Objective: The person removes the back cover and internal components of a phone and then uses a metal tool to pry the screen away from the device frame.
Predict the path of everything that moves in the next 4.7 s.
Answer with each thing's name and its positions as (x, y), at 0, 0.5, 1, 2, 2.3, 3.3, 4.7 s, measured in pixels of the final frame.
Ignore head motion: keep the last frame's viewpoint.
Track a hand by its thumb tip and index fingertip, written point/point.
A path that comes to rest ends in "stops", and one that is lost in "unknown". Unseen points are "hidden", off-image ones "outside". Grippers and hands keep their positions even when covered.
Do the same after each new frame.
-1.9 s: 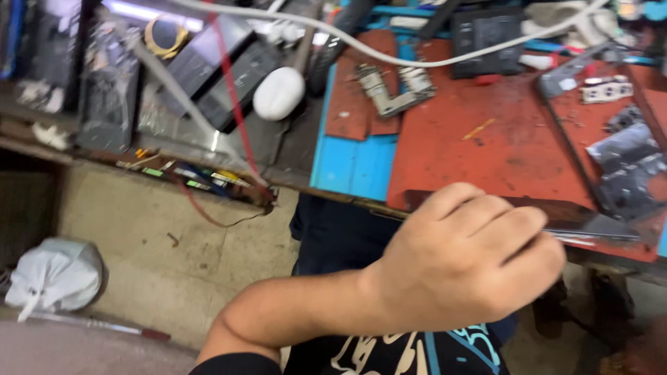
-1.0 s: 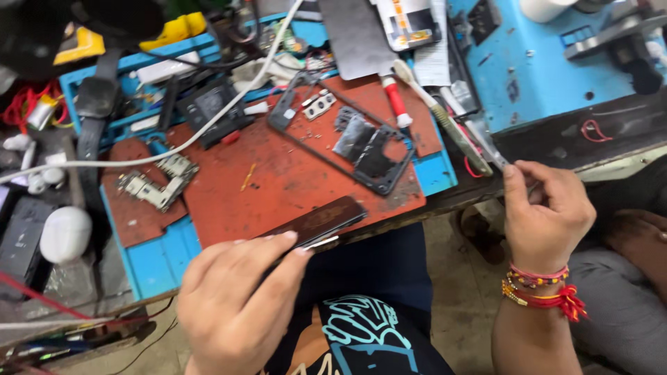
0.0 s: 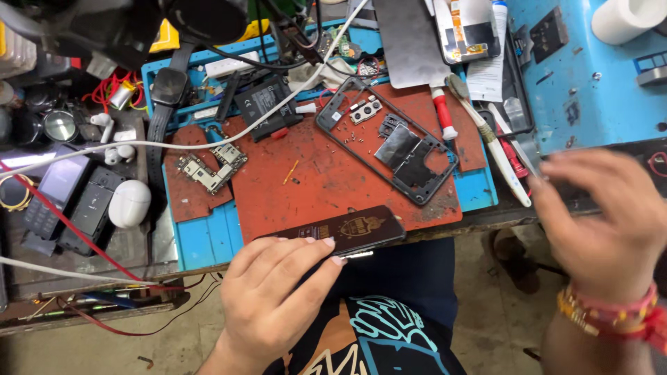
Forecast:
black phone with gold-printed screen: (328, 235) (330, 239) (331, 237) (331, 233) (332, 231) (333, 229) (305, 219)
metal tweezers: (527, 161) (527, 161) (527, 161) hidden hidden hidden (471, 260)
white toothbrush: (488, 139) (488, 139) (500, 138) (518, 75) (509, 102) stops
phone display panel with orange flex cable: (466, 27) (467, 24) (470, 2) (470, 2) (470, 2) (470, 2) hidden
left hand: (327, 276)/(333, 258) (331, 282)/(339, 263) (329, 275)/(336, 261) (334, 265)/(332, 257) (335, 260)/(330, 254) (333, 258)/(334, 253) (327, 253)/(329, 230)
right hand: (542, 180)/(555, 173) (491, 63)/(488, 10) (489, 135)/(489, 95) (498, 128)/(498, 111) (491, 161)/(486, 152) (497, 167)/(506, 156) (463, 282)/(491, 236)

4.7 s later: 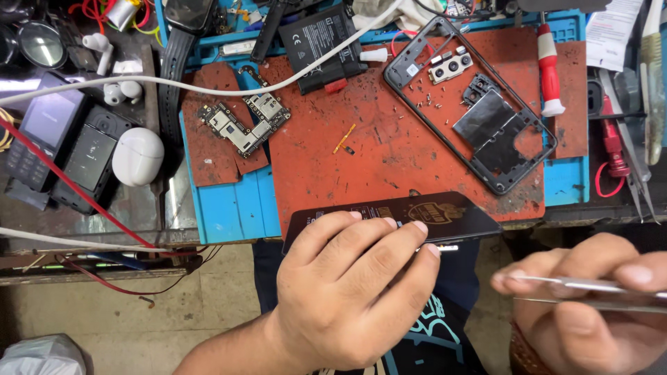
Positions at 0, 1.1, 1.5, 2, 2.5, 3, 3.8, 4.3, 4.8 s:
black phone with gold-printed screen: (391, 224) (392, 222) (391, 222) (390, 222) (390, 221) (390, 221) (392, 217) (399, 217) (401, 215)
metal tweezers: (599, 294) (557, 299) (555, 298) (560, 305) (558, 304) (554, 299) (566, 290) (570, 286) (569, 282)
left hand: (422, 275)/(429, 247) (424, 270)/(433, 245) (424, 275)/(432, 244) (416, 274)/(431, 241) (425, 274)/(433, 239) (426, 277)/(433, 243) (427, 264)/(438, 237) (439, 263)/(450, 233) (441, 259)/(452, 229)
right hand: (573, 312)/(631, 264) (495, 278)/(518, 268) (492, 271)/(524, 264) (521, 302)/(507, 263) (517, 291)/(505, 256) (490, 269)/(511, 250) (496, 262)/(547, 250) (493, 264)/(557, 252) (492, 261)/(550, 245)

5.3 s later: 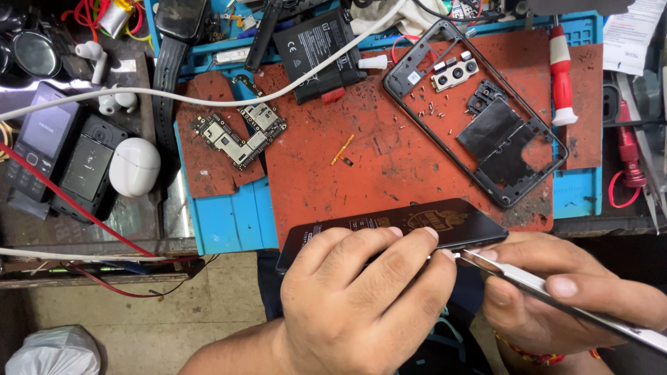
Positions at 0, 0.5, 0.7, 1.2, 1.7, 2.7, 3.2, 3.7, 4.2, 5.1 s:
right hand: (491, 276)/(551, 265) (491, 268)/(550, 260) (491, 273)/(554, 264) (491, 275)/(554, 266) (487, 275)/(553, 263) (488, 266)/(546, 255) (489, 263)/(543, 256) (478, 268)/(533, 260) (471, 275)/(539, 265) (473, 266)/(552, 267)

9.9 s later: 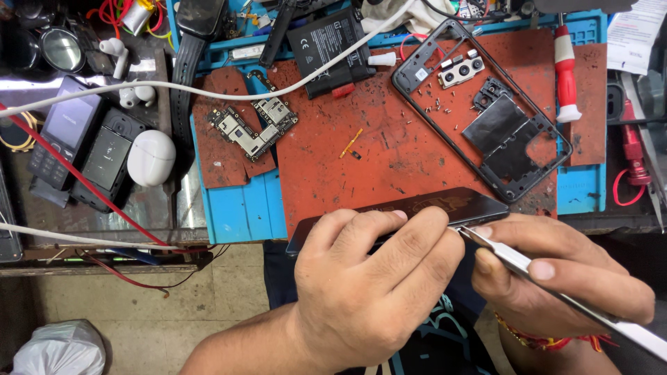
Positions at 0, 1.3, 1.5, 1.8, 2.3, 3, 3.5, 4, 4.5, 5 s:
right hand: (474, 256)/(557, 255) (479, 256)/(557, 259) (484, 254)/(562, 257) (483, 256)/(563, 257) (486, 249)/(546, 243) (488, 249)/(543, 242) (482, 244)/(545, 242) (474, 250)/(551, 249) (480, 245)/(538, 241) (477, 240)/(554, 237)

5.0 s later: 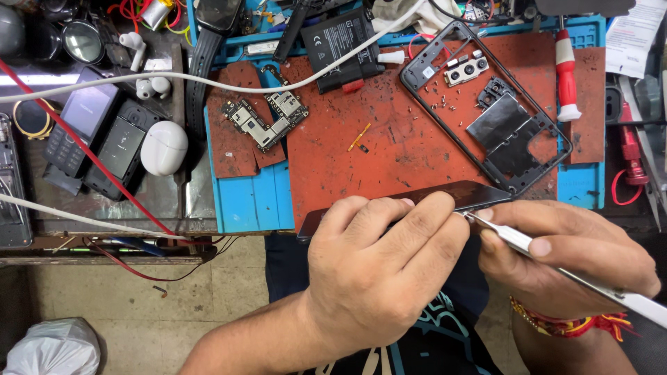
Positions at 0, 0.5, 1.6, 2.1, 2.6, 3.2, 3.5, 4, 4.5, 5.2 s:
metal tweezers: (567, 269) (569, 252) (569, 258) (568, 259) (559, 298) (576, 260) (581, 243) (582, 248) (581, 215) (572, 226)
right hand: (481, 231)/(557, 226) (494, 223)/(526, 217) (480, 220)/(559, 219) (483, 227)/(547, 220) (470, 234)/(522, 238) (493, 237)/(531, 224) (501, 231)/(540, 209) (499, 229)/(537, 213) (511, 221)/(537, 194) (511, 225)/(534, 199)

